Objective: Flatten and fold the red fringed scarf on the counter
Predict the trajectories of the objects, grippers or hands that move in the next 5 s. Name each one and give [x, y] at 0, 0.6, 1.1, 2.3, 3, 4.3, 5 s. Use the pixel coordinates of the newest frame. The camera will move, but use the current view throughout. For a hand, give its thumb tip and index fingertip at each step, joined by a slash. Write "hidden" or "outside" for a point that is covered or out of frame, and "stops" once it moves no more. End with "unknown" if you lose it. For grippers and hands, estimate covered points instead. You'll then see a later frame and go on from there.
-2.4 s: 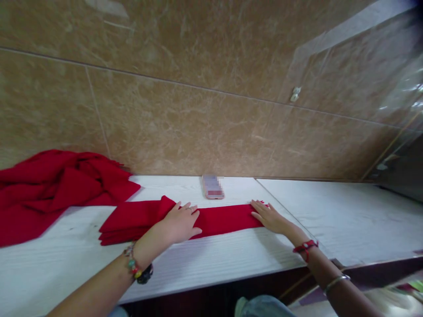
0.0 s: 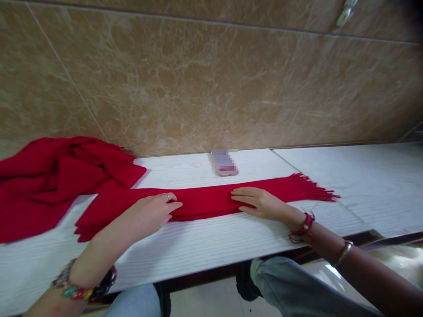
red fringed scarf: [197, 202] [199, 202] [199, 205] [201, 203] [201, 201] [211, 200] [202, 205]
left hand: [166, 210]/[181, 207] [159, 205]/[171, 204] [158, 215]/[173, 215] [176, 197]/[175, 196] [171, 192]/[174, 194] [207, 210]/[209, 194] [184, 209]/[179, 189]
right hand: [240, 208]/[229, 200] [244, 205]/[233, 202] [250, 211]/[241, 208] [237, 189]/[236, 189] [240, 187]/[235, 186] [296, 192]/[286, 186] [205, 206]/[201, 188]

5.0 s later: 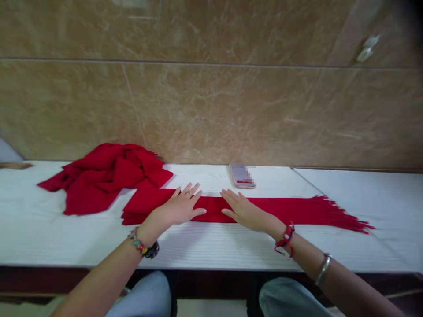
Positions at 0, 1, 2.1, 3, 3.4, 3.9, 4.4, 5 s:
red fringed scarf: [219, 210] [209, 210] [211, 209] [210, 209] [206, 209] [210, 209] [206, 208] [205, 209]
left hand: [205, 210]/[201, 193] [149, 225]/[160, 194] [80, 187]/[76, 183] [163, 214]/[179, 207] [154, 223]/[173, 209] [154, 223]/[173, 209] [161, 218]/[171, 208] [155, 214]/[163, 206]
right hand: [222, 211]/[219, 195] [222, 213]/[214, 200] [240, 211]/[233, 199] [222, 221]/[213, 213] [224, 209]/[218, 210] [242, 214]/[246, 224] [214, 220]/[210, 218] [222, 214]/[212, 211]

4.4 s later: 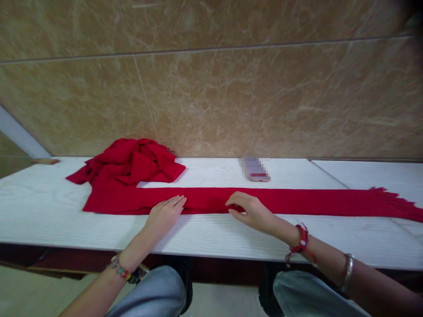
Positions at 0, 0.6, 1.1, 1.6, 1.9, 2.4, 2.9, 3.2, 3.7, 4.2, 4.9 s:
red fringed scarf: [221, 200] [220, 200] [220, 201] [221, 200] [223, 200] [227, 199] [228, 195] [228, 193] [229, 191] [232, 198] [206, 201]
left hand: [177, 208]/[185, 200] [171, 204]/[179, 197] [164, 210]/[177, 204] unknown
right hand: [230, 211]/[226, 209] [237, 205]/[227, 202] [246, 208]/[231, 204] [257, 209]/[239, 204] [239, 216]/[230, 197] [271, 210]/[263, 195] [271, 203]/[266, 188] [331, 202]/[320, 197] [356, 193]/[352, 183] [260, 206]/[253, 191] [211, 209]/[207, 195]

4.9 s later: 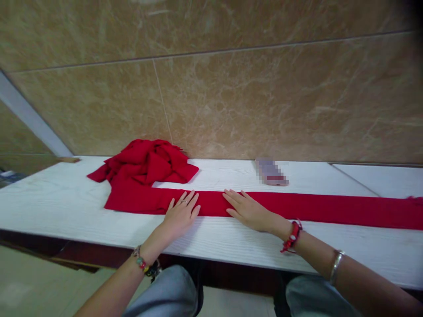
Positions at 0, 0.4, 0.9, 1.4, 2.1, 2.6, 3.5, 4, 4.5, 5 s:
red fringed scarf: [222, 203] [220, 205] [225, 200] [220, 204] [220, 204] [221, 204] [222, 204] [232, 203] [235, 204] [249, 201]
left hand: [198, 208]/[198, 196] [173, 204]/[168, 194] [131, 197]/[122, 187] [116, 198]/[107, 191] [142, 213]/[152, 208] [132, 215]/[149, 211] [123, 216]/[146, 203] [174, 209]/[175, 196] [187, 204]/[186, 193] [253, 208]/[250, 194]
right hand: [227, 211]/[222, 197] [228, 212]/[222, 197] [184, 219]/[177, 202] [186, 212]/[176, 210] [188, 211]/[177, 208] [185, 213]/[186, 216] [185, 225]/[175, 210] [184, 223]/[183, 201] [238, 218]/[234, 196] [290, 208]/[283, 194]

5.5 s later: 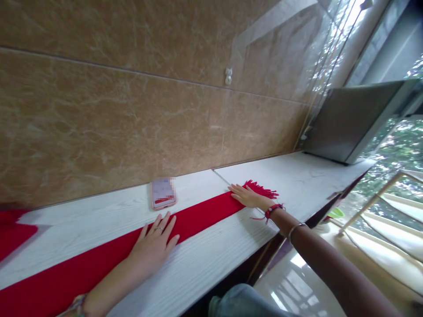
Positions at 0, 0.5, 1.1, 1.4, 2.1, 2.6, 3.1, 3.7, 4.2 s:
red fringed scarf: [131, 245] [132, 248] [86, 284] [82, 279] [71, 285] [71, 292] [115, 265] [116, 254] [119, 255]
left hand: [176, 238]/[175, 220] [191, 236]/[187, 219] outside/[32, 295] outside outside outside/[33, 284] [80, 299]/[96, 260] [155, 252]/[157, 229] [183, 237]/[180, 217]
right hand: [238, 198]/[230, 196] [226, 197]/[220, 189] [86, 293]/[91, 261] outside outside outside/[66, 283] [165, 261]/[159, 227] [199, 217]/[196, 204] [182, 229]/[181, 208]

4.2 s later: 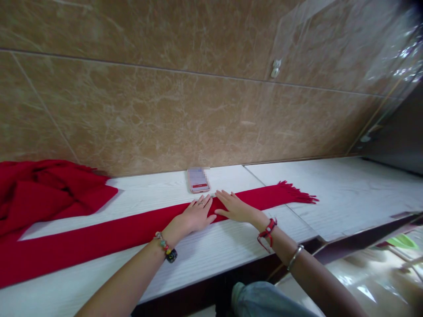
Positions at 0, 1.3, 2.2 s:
left hand: [218, 217]/[214, 200] [157, 226]/[156, 208] [172, 231]/[170, 210]
right hand: [216, 211]/[215, 194] [224, 203]/[222, 193] [217, 203]/[215, 191]

